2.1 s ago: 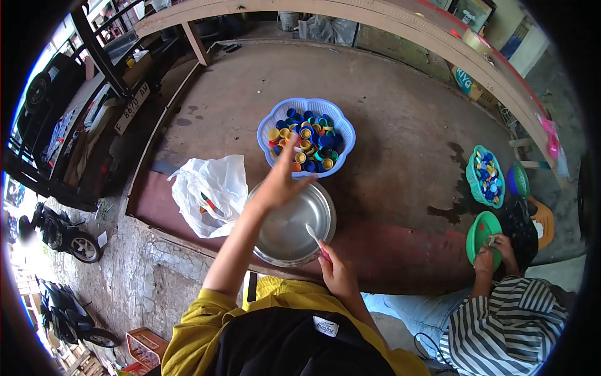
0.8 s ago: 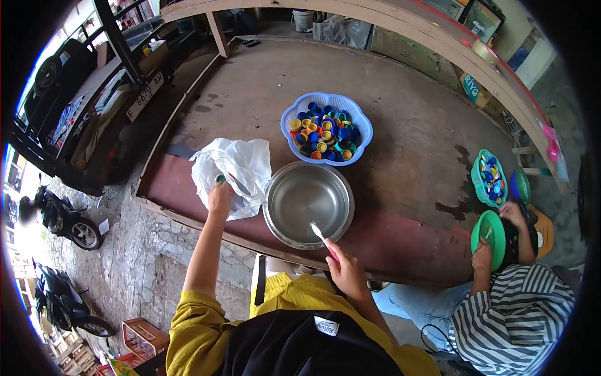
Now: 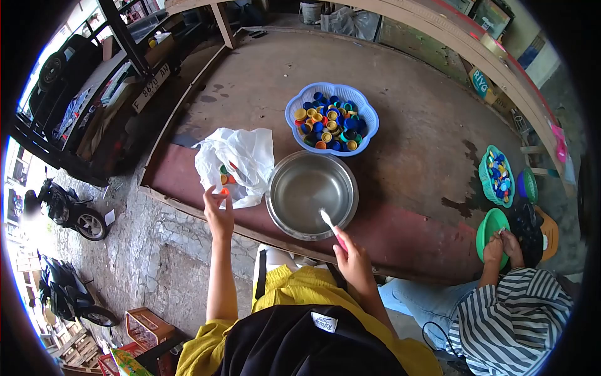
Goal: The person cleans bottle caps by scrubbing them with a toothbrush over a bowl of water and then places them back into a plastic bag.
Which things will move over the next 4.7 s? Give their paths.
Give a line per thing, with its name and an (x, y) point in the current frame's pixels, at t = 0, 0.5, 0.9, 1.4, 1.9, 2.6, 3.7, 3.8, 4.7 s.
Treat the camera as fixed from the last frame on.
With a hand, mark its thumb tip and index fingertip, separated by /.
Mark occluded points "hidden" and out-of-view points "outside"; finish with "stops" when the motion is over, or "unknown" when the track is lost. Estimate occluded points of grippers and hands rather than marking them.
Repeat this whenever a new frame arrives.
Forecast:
pink and white toothbrush: (335, 231) (341, 224) (347, 230) (351, 217) (351, 216) (355, 217) (356, 210) (359, 209) (336, 197)
orange bottle cap: (224, 192) (300, 206) (312, 202) (316, 197) (320, 190) (317, 168) (317, 184) (314, 184) (312, 189)
left hand: (227, 197)/(216, 185) (302, 213)/(296, 182) (312, 209)/(314, 180) (316, 206)/(319, 174) (319, 203)/(321, 168) (318, 179)/(320, 162) (309, 184)/(320, 181) (304, 183)/(318, 178) (307, 190)/(313, 185)
right hand: (336, 247)/(338, 227) (340, 239)/(342, 219) (346, 246)/(349, 227) (350, 233)/(353, 213) (351, 231)/(353, 211) (353, 231)/(357, 212) (357, 227)/(357, 210) (360, 224)/(360, 206) (337, 214)/(336, 195)

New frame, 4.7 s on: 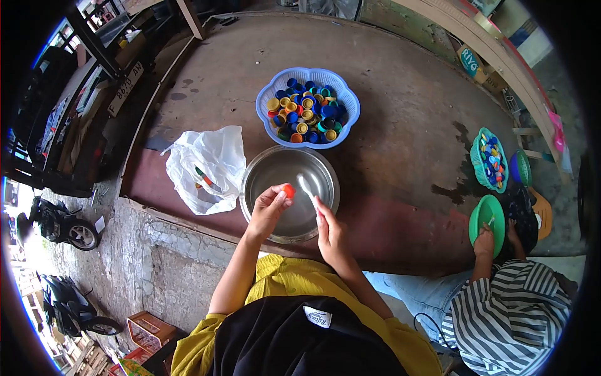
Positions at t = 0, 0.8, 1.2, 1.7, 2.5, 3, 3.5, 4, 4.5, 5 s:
pink and white toothbrush: (313, 199) (305, 209) (313, 200) (312, 198) (309, 212) (310, 209) (316, 211) (314, 214) (304, 215) (321, 196)
left hand: (281, 192)/(288, 186) (284, 195)/(290, 187) (284, 194)/(290, 186) (282, 195)/(290, 188) (294, 203)/(277, 172) (296, 207)/(269, 167) (289, 202)/(273, 168) (287, 205)/(279, 174) (280, 202)/(289, 186) (285, 202)/(290, 191)
right hand: (315, 218)/(313, 197) (309, 224)/(306, 206) (315, 217)/(313, 199) (315, 212)/(313, 193) (319, 224)/(316, 206) (320, 224)/(314, 206) (324, 226)/(320, 207) (321, 231)/(317, 211) (314, 233)/(307, 213) (325, 214)/(322, 193)

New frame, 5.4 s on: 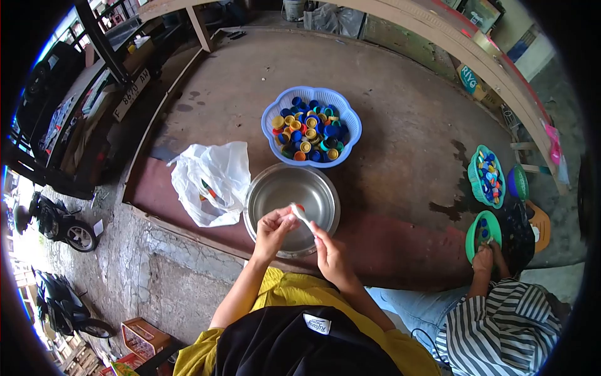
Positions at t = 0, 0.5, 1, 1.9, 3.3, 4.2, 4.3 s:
pink and white toothbrush: (309, 224) (314, 222) (319, 217) (291, 235) (313, 225) (290, 232) (303, 226)
orange bottle cap: (300, 209) (292, 216) (300, 217) (289, 214) (296, 223) (290, 214) (289, 217)
left hand: (292, 216)/(295, 206) (288, 217)/(292, 210) (295, 218)/(298, 211) (276, 217)/(281, 209) (285, 224)/(289, 217) (276, 216)/(282, 208) (278, 219)/(282, 211)
right hand: (316, 239)/(313, 222) (319, 234)/(317, 217) (318, 233)/(317, 215) (294, 251)/(293, 232) (309, 237)/(314, 217) (294, 247)/(293, 230) (301, 245)/(301, 228)

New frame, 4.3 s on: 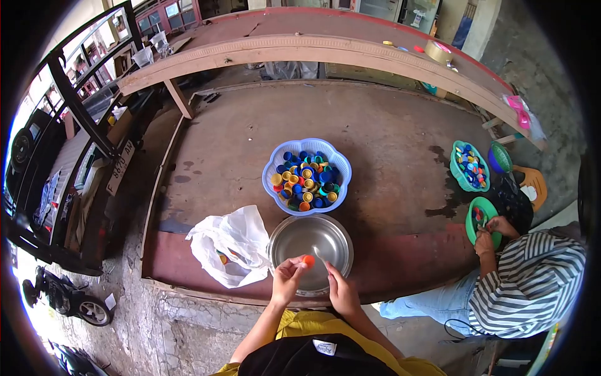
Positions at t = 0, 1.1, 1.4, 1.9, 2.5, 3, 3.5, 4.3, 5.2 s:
pink and white toothbrush: (327, 265) (330, 274) (332, 272) (336, 272) (338, 273) (335, 284) (324, 279) (323, 285) (350, 281)
orange bottle cap: (308, 260) (309, 262) (309, 265) (318, 270) (303, 218) (308, 183) stops
left hand: (304, 265)/(305, 257) (308, 265)/(310, 258) (310, 267)/(310, 262) (319, 277)/(318, 271) (301, 226)/(303, 222) (328, 260)/(335, 243) (228, 269)/(228, 264) (243, 248)/(235, 236) (308, 269)/(309, 254)
right hand: (329, 280)/(326, 267) (336, 284)/(333, 268) (336, 281)/(334, 268) (335, 282)/(334, 267) (341, 285)/(341, 270) (340, 297)/(339, 283) (326, 292)/(326, 277) (325, 297)/(325, 281) (347, 294)/(353, 281)

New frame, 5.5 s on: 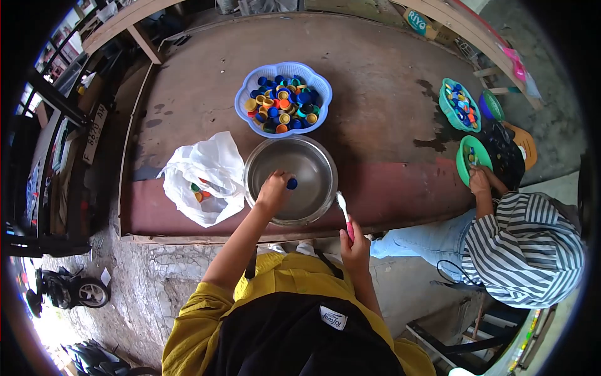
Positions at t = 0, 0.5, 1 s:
dark blue bottle cap: (292, 183) (292, 181) (297, 159)
left hand: (290, 191)/(293, 177) (292, 189)/(293, 174) (302, 171)/(301, 150)

